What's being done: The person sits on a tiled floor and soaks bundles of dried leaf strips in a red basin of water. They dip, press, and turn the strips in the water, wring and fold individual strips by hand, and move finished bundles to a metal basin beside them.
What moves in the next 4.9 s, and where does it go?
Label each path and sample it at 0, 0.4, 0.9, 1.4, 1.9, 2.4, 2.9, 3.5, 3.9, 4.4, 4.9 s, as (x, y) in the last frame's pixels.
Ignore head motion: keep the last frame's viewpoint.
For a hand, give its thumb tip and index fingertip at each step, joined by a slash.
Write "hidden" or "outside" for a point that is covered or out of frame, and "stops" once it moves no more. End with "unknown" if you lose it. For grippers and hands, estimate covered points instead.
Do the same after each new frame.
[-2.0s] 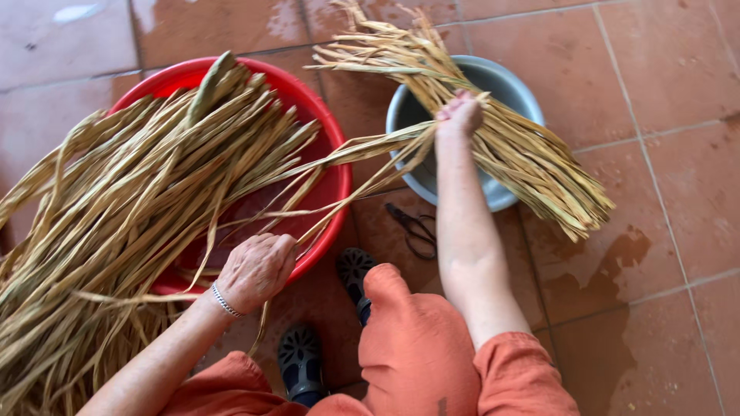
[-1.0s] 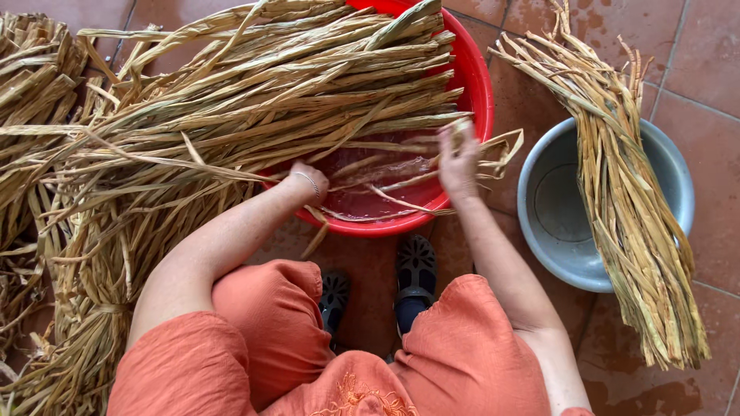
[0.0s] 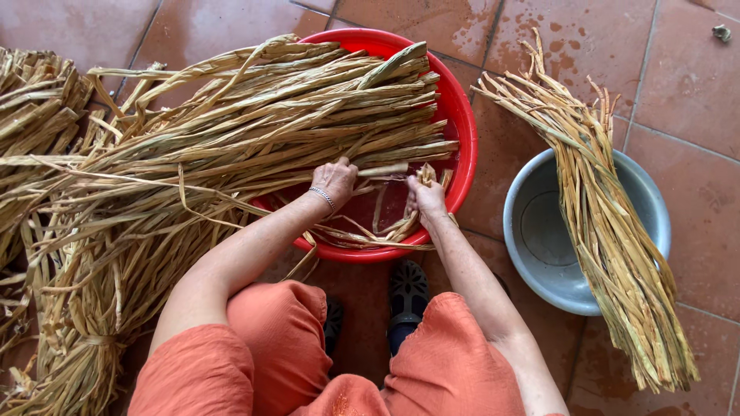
bunch of dried leaf strips: (407, 214) (407, 197) (425, 179) (450, 183) (464, 181) (465, 193) (441, 174) (410, 202) (407, 195) (405, 202) (401, 199)
left hand: (355, 175)/(356, 174) (407, 182)/(401, 179) (427, 178)/(417, 184) (434, 201)/(426, 198) (426, 214)/(417, 211) (382, 233)/(375, 230) (332, 200)/(327, 198) (366, 181)/(377, 179) (360, 205)/(370, 194) (404, 182)/(404, 179) (389, 199)/(385, 210)
right hand: (405, 172)/(406, 175) (418, 164)/(413, 160) (444, 149)/(433, 152) (514, 144)/(503, 147) (556, 149)/(552, 150) (594, 176)/(593, 175) (559, 144)/(542, 139) (420, 168)/(414, 173) (432, 166)/(432, 164) (407, 181)/(406, 176) (408, 177)/(412, 179)

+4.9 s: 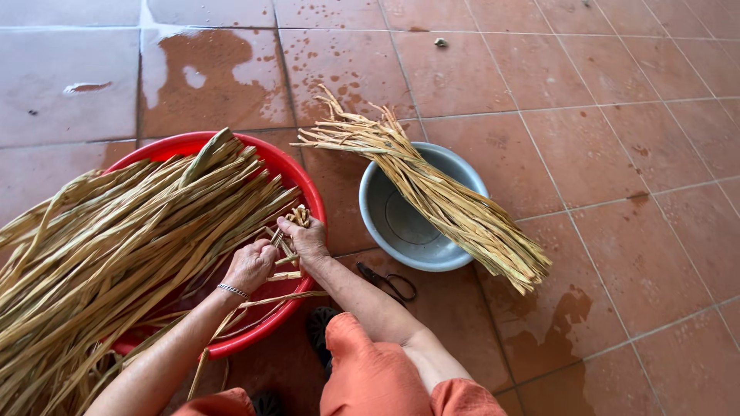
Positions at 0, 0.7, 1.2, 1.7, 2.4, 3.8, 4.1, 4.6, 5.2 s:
bunch of dried leaf strips: (283, 240) (304, 235) (308, 238) (317, 240) (288, 236) (239, 225) (237, 252) (261, 236) (243, 249)
left hand: (271, 246)/(274, 257) (276, 261)/(276, 267) (265, 288)/(262, 292) (244, 309)/(245, 309) (255, 298)/(251, 267) (255, 239)/(230, 175) (255, 222)/(257, 208) (279, 209)/(280, 207) (274, 221)/(258, 204)
right hand: (280, 220)/(284, 220) (337, 175)/(343, 179) (371, 173)/(377, 175) (390, 174)/(395, 174) (307, 173)/(305, 176) (229, 161)/(231, 177) (204, 167)/(205, 139) (241, 187)/(225, 135) (264, 196)/(261, 192)

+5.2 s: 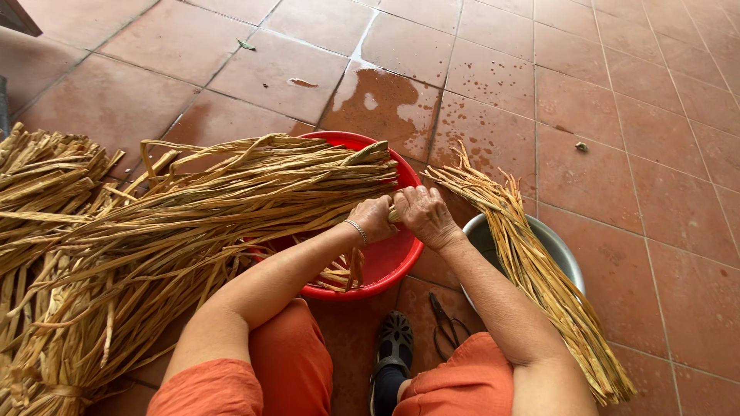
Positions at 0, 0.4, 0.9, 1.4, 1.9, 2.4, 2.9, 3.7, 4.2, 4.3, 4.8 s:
bunch of dried leaf strips: (364, 237) (350, 209) (357, 218) (380, 223) (382, 230) (397, 226) (401, 220) (450, 219) (519, 249) (520, 251) (528, 285)
left hand: (396, 228)/(390, 209) (381, 211)/(384, 192) (378, 221)/(379, 207) (368, 236)/(360, 232) (374, 238)/(368, 231) (391, 230)/(375, 231) (377, 239)/(368, 234) (332, 236)/(325, 231) (320, 253)/(319, 248) (317, 254)/(316, 251) (308, 270)/(308, 267)
right hand: (403, 204)/(403, 200) (380, 222)/(387, 220) (371, 227)/(382, 229) (412, 229)/(422, 214) (408, 223)/(404, 225) (408, 224)/(423, 224) (432, 212)/(437, 215) (544, 229)/(558, 238) (552, 294)/(566, 282) (557, 294)/(565, 284) (548, 329)/(557, 292)

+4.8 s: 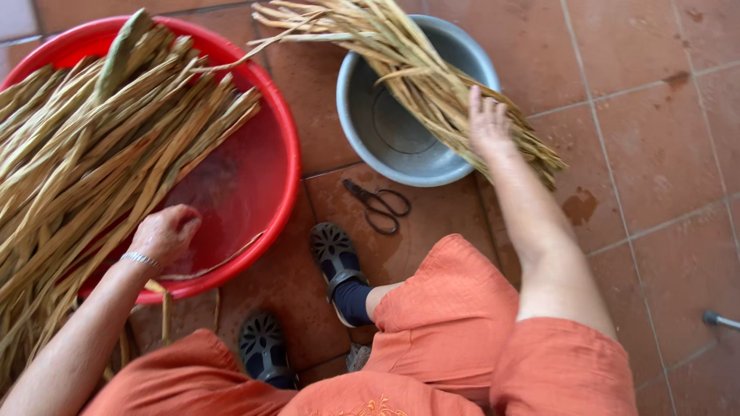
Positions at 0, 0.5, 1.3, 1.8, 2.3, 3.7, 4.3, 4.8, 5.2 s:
few long dried leaf strips: hidden hidden (208, 161) (207, 153) (193, 164) (278, 113) (211, 155) (219, 126) (260, 108)
left hand: (197, 223)/(196, 218) (197, 222)/(196, 214) (205, 194)/(188, 181) (203, 167)/(199, 165) (213, 124)/(233, 135) (240, 165)/(250, 187) (209, 131)/(225, 146) (212, 133)/(231, 148) (238, 151)/(253, 170)
right hand: (480, 125)/(477, 79) (458, 129)/(482, 85) (330, 125)/(319, 102) (246, 103)/(249, 89) (205, 106)/(191, 118) outside (185, 88)/(201, 119) (202, 50)/(202, 67) outside/(279, 8)

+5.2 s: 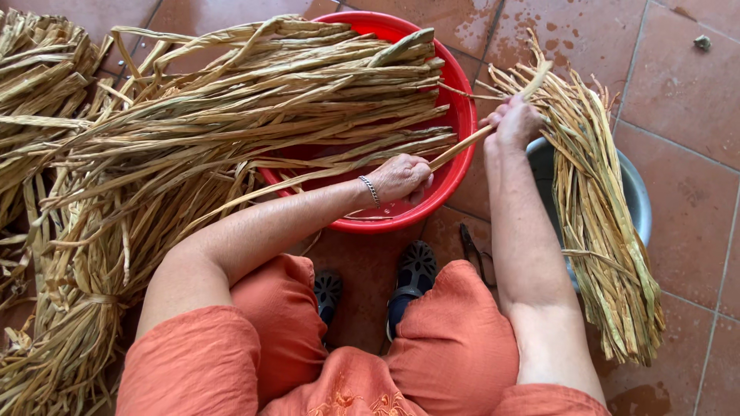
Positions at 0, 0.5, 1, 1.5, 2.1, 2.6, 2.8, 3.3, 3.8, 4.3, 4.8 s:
few long dried leaf strips: (453, 151) (468, 164) (425, 169) (412, 201) (412, 175) (404, 156) (398, 158) (388, 156) (393, 156) (399, 166) (400, 167)
left hand: (425, 171)/(422, 189) (401, 182)/(397, 193) (334, 186)/(337, 180) (363, 161)/(369, 154) (359, 186)/(365, 190) (395, 156)/(391, 138) (384, 155)/(392, 138) (370, 139)/(377, 135) (384, 137)/(381, 123) (402, 159)/(396, 166) (404, 165)/(411, 154)
right hand: (525, 94)/(514, 98) (610, 117)/(589, 116) (491, 132)/(502, 122) (462, 159)/(460, 152) (463, 129)/(461, 128) (433, 140)/(443, 119) (434, 142)/(433, 114) (419, 157)/(418, 158) (412, 163)/(414, 160) (417, 161)/(422, 157) (414, 164)/(412, 158)

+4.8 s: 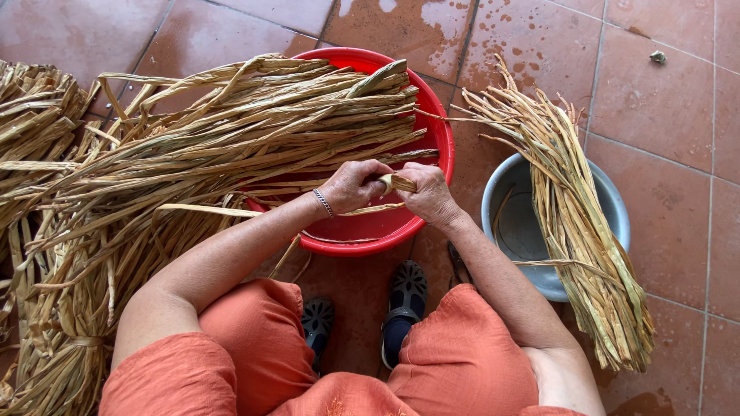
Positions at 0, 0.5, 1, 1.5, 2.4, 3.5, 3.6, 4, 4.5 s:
few long dried leaf strips: (382, 188) (381, 186) (392, 187) (395, 192) (430, 188) (459, 222) (455, 224) (457, 200) (384, 220)
left hand: (386, 186)/(392, 175) (377, 153)/(380, 142) (389, 178)/(396, 172) (412, 175)/(408, 192) (414, 199)/(412, 214) (391, 239)/(386, 250) (383, 238)/(378, 248) (333, 224)/(338, 214) (334, 196)/(340, 186)
right hand: (395, 184)/(393, 179) (406, 159)/(409, 137) (438, 135)/(422, 134) (427, 142)/(414, 150) (498, 132)/(484, 137) (614, 188)/(608, 180) (623, 194)/(617, 186) (638, 172)/(613, 169) (436, 193)/(425, 192)

